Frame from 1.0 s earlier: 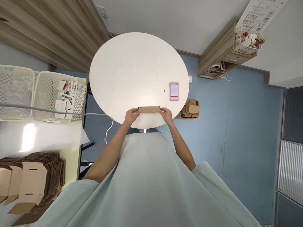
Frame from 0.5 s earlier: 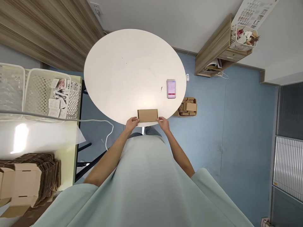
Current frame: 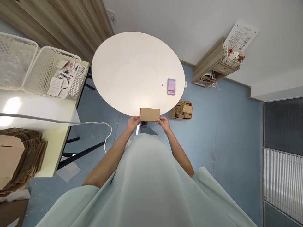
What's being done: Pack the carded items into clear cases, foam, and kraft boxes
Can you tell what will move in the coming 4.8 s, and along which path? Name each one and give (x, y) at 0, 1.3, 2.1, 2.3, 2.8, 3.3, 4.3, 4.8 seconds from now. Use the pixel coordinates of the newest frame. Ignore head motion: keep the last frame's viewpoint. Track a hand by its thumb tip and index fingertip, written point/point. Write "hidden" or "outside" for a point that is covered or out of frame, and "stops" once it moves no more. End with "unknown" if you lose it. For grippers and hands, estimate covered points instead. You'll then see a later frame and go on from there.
small kraft box: (150, 114) (189, 116) (188, 107) (188, 107) (188, 107) hidden hidden hidden
left hand: (142, 118)/(140, 117) (188, 117)/(187, 116) (190, 107)/(187, 104) (189, 107)/(186, 105) (187, 106)/(186, 104) (168, 103)/(168, 99) (78, 113)/(76, 108) (47, 98)/(47, 95)
right hand: (157, 119)/(160, 119) (201, 119)/(202, 121) (202, 111)/(203, 112) (203, 110)/(204, 111) (200, 105)/(201, 104) (180, 101)/(180, 101) (93, 91)/(98, 90) (71, 72)/(71, 69)

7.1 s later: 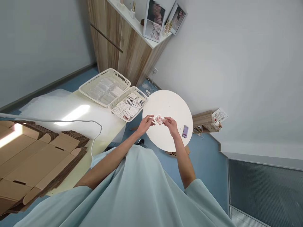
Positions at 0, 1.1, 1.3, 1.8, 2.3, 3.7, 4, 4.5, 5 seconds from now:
card of reddish press-on nails: (159, 120) (170, 113) (167, 114) (168, 113) (169, 111) (169, 115) (166, 118) (159, 125) (154, 128)
left hand: (154, 117)/(155, 118) (169, 114)/(166, 115) (170, 116)/(163, 115) (165, 112)/(161, 111) (164, 108)/(171, 114) (169, 115)/(164, 114) (167, 117)/(162, 118) (158, 124)/(155, 123) (150, 126)/(148, 124)
right hand: (163, 120)/(164, 119) (174, 109)/(173, 113) (171, 110)/(171, 114) (175, 110)/(174, 113) (176, 108)/(175, 111) (174, 112)/(172, 114) (164, 122)/(168, 111) (157, 128)/(160, 118) (152, 128)/(155, 120)

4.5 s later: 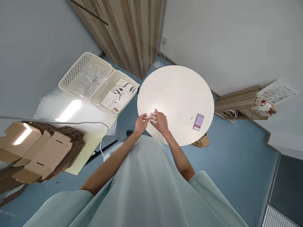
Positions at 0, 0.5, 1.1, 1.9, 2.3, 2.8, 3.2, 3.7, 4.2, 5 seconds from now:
clear hinged plastic case: hidden hidden hidden (97, 82) (92, 85) (125, 99) (156, 110) (173, 121) (178, 126) (181, 125)
left hand: (150, 118)/(148, 115) (141, 119)/(140, 116) (111, 101)/(112, 96) (82, 105)/(83, 101) (82, 103)/(83, 99) (118, 99)/(123, 98) (151, 108)/(151, 105) (174, 123)/(172, 114) (180, 128)/(175, 120) (181, 127)/(178, 118)
right hand: (151, 121)/(154, 109) (148, 120)/(153, 110) (117, 96)/(123, 82) (86, 77)/(95, 78) (82, 76)/(93, 78) (126, 96)/(134, 98) (154, 113)/(161, 108) (173, 125)/(175, 121) (179, 130)/(179, 126) (189, 125)/(184, 125)

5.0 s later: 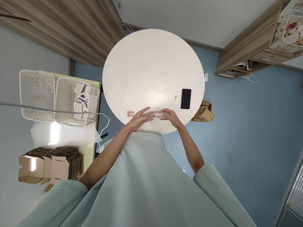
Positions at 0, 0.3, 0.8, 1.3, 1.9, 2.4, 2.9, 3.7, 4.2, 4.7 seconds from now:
card of reddish press-on nails: (131, 114) (131, 114) (131, 114) (131, 114) (131, 114) (130, 115) (130, 109) (116, 123) (116, 124) (111, 127)
clear hinged plastic case: (155, 114) (155, 114) (153, 115) (147, 113) (113, 113) (72, 115) (93, 115) (111, 118) (111, 121) (111, 122)
left hand: (152, 118)/(152, 107) (153, 119)/(153, 108) (152, 119)/(153, 112) (145, 118)/(146, 111) (111, 111)/(119, 107) (73, 113)/(81, 108) (92, 112)/(97, 108) (108, 115)/(115, 110) (108, 118)/(114, 112) (104, 119)/(111, 114)
right hand: (161, 113)/(159, 113) (163, 106)/(163, 110) (179, 96)/(180, 94) (178, 98)/(180, 96) (141, 115)/(143, 111) (131, 117)/(131, 113) (131, 109)/(135, 107) (119, 120)/(120, 117) (120, 121)/(123, 118) (113, 102)/(124, 107)

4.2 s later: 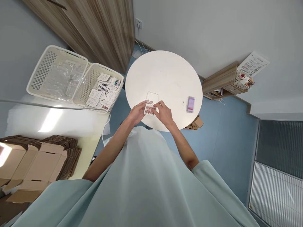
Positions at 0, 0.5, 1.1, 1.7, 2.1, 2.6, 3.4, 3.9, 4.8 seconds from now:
card of reddish press-on nails: (150, 110) (148, 111) (148, 107) (150, 106) (152, 105) (145, 105) (140, 108) stops
clear hinged plastic case: (151, 105) (148, 106) (148, 105) (150, 106) (152, 105) (145, 105) (140, 108) stops
left hand: (147, 103)/(149, 101) (144, 103)/(147, 101) (142, 97)/(147, 99) (146, 99)/(149, 99) (148, 103)/(148, 104) (142, 107)/(139, 106) (135, 111)/(135, 109) (109, 116)/(110, 113) (85, 127)/(90, 123)
right hand: (152, 109)/(152, 107) (154, 91)/(154, 99) (153, 98)/(152, 99) (156, 108)/(157, 110) (154, 108)/(155, 113) (147, 108)/(148, 114) (142, 111)/(142, 114) (129, 112)/(130, 113) (89, 122)/(90, 122)

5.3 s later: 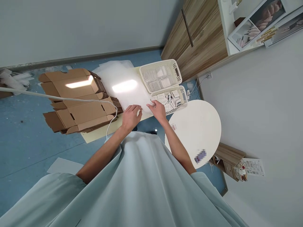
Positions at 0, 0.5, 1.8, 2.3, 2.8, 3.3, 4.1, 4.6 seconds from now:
card of reddish press-on nails: (173, 127) (173, 127) (173, 127) (173, 127) (173, 127) (172, 127) (178, 144) (178, 144)
clear hinged plastic case: (173, 127) (173, 127) (173, 127) (173, 127) (173, 127) (172, 127) (178, 144) (178, 144)
white foam sheet: (127, 90) (160, 105) (190, 138) (179, 132) (179, 133) (181, 136) (181, 136) (183, 133)
left hand: (141, 112)/(144, 110) (161, 113)/(157, 107) (192, 142)/(194, 138) (178, 136)/(176, 131) (174, 138)/(174, 134) (168, 129)/(173, 127) (174, 145)/(178, 142) (175, 145)/(179, 141)
right hand: (146, 103)/(150, 101) (184, 117)/(183, 119) (185, 150)/(184, 152) (184, 144)/(184, 146) (180, 149)/(181, 149) (183, 151)/(184, 151) (178, 154)/(178, 155) (177, 149)/(175, 149)

